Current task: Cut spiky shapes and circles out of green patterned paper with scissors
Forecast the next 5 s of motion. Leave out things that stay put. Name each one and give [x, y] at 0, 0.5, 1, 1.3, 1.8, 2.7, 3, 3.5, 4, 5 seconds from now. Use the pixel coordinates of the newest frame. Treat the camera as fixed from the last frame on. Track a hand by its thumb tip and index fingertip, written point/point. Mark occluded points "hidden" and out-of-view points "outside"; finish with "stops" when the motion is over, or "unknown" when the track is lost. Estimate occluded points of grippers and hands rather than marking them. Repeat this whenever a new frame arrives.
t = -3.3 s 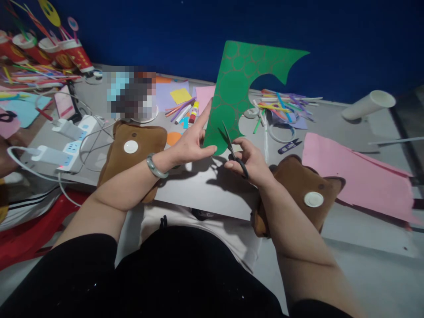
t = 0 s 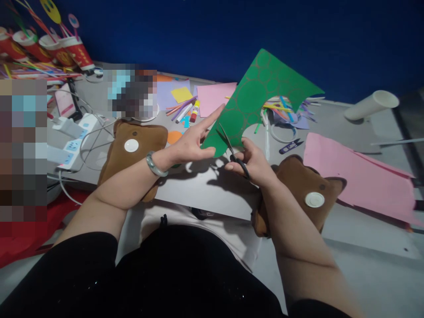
large green patterned paper sheet: [258, 91] [268, 92] [268, 94] [276, 90] [281, 103] [278, 106] [277, 106] [290, 116] [282, 120] [288, 129]
left hand: [222, 151]/[228, 105] [221, 152]/[231, 109] [225, 147]/[222, 116] [230, 142]/[218, 139] [228, 148]/[215, 146] [224, 148]/[215, 146] [228, 149]/[213, 146] [226, 145]/[213, 145] [227, 151]/[215, 149] [224, 150]/[212, 147]
right hand: [219, 169]/[230, 147] [220, 169]/[230, 144] [223, 164]/[233, 143] [220, 166]/[234, 145] [215, 168]/[231, 147] [218, 168]/[227, 145] [219, 167]/[227, 145] [219, 166]/[229, 147] [216, 166]/[234, 164] [219, 163]/[234, 166]

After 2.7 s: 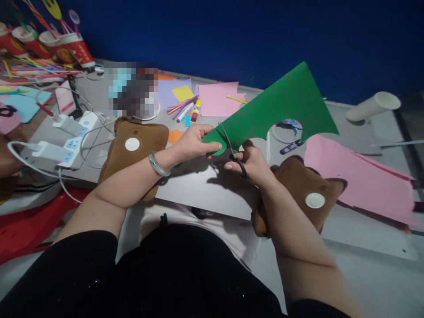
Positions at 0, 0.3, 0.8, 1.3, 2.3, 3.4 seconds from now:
large green patterned paper sheet: [281, 106] [280, 106] [292, 117] [284, 120] [291, 130] [307, 151]
left hand: [225, 148]/[216, 145] [229, 149]/[215, 146] [228, 145]/[214, 144] [228, 151]/[216, 148] [225, 150]/[213, 147] [234, 138]/[213, 145]
right hand: [219, 167]/[228, 145] [220, 167]/[228, 144] [220, 166]/[230, 147] [217, 166]/[235, 164] [220, 163]/[235, 166] [224, 158]/[238, 168]

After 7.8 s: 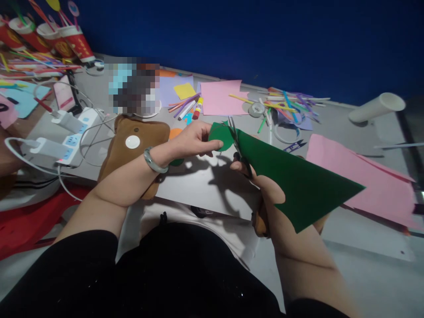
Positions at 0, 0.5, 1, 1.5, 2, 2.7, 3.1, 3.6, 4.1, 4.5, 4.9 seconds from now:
black-handled scissors: hidden [237, 152] [227, 169] [235, 153] [240, 151] stops
large green patterned paper sheet: [298, 179] [298, 162] [234, 110] [248, 128] [253, 137] [255, 139] [256, 139] [257, 139] stops
left hand: [234, 149]/[212, 148] [233, 135]/[211, 141] [210, 101]/[197, 112] [225, 115]/[210, 124] [232, 131]/[217, 138] [232, 135]/[217, 142] stops

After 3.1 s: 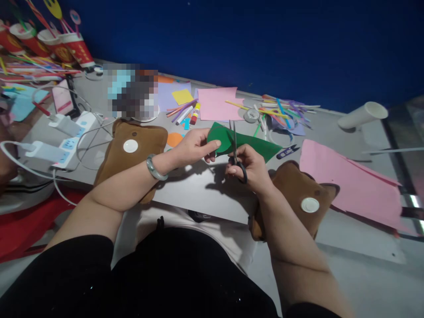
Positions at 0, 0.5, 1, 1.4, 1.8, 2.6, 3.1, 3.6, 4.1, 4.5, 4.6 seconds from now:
large green patterned paper sheet: [250, 144] [252, 144] [252, 144] [252, 145] [253, 145] [255, 147] [253, 146] [253, 147] [254, 148] [256, 149] [258, 150]
left hand: [229, 142]/[214, 148] [230, 144]/[215, 148] [231, 144]/[216, 148] [229, 143]/[214, 149] [229, 142]/[213, 150] [227, 143]/[213, 148] [219, 149]/[212, 152] stops

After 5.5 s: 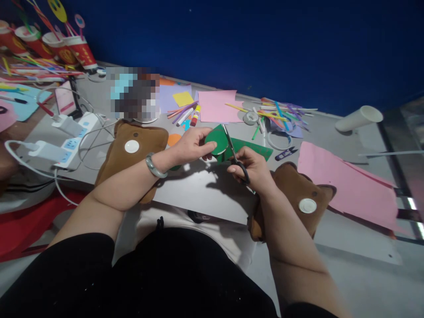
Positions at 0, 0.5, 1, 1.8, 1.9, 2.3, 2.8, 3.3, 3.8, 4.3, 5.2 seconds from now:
large green patterned paper sheet: [249, 148] [221, 159] stops
small green paper cutout: hidden [217, 138] [220, 137] [223, 144] stops
right hand: [223, 169]/[236, 161] [222, 166]/[238, 160] [225, 159]/[239, 155] [219, 168]/[233, 157] [219, 168]/[233, 157] [219, 168]/[233, 159] stops

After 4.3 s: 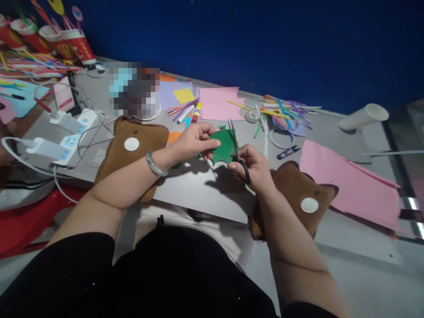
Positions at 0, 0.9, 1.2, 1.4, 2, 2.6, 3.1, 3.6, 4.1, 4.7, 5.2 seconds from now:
left hand: [228, 144]/[212, 141] [225, 144]/[212, 140] [224, 144]/[211, 139] [226, 144]/[211, 139] [220, 147]/[211, 141] [221, 147]/[211, 141] [220, 146]/[209, 140] [218, 144]/[209, 139] [218, 143]/[210, 139] [217, 146]/[211, 143] [216, 147]/[211, 143]
right hand: [224, 165]/[237, 158] [224, 167]/[237, 158] [224, 167]/[237, 159] [224, 167]/[237, 159] [221, 171]/[236, 159] [223, 170]/[236, 159] [223, 170]/[236, 160] [223, 171]/[236, 160] [222, 172]/[235, 159] stops

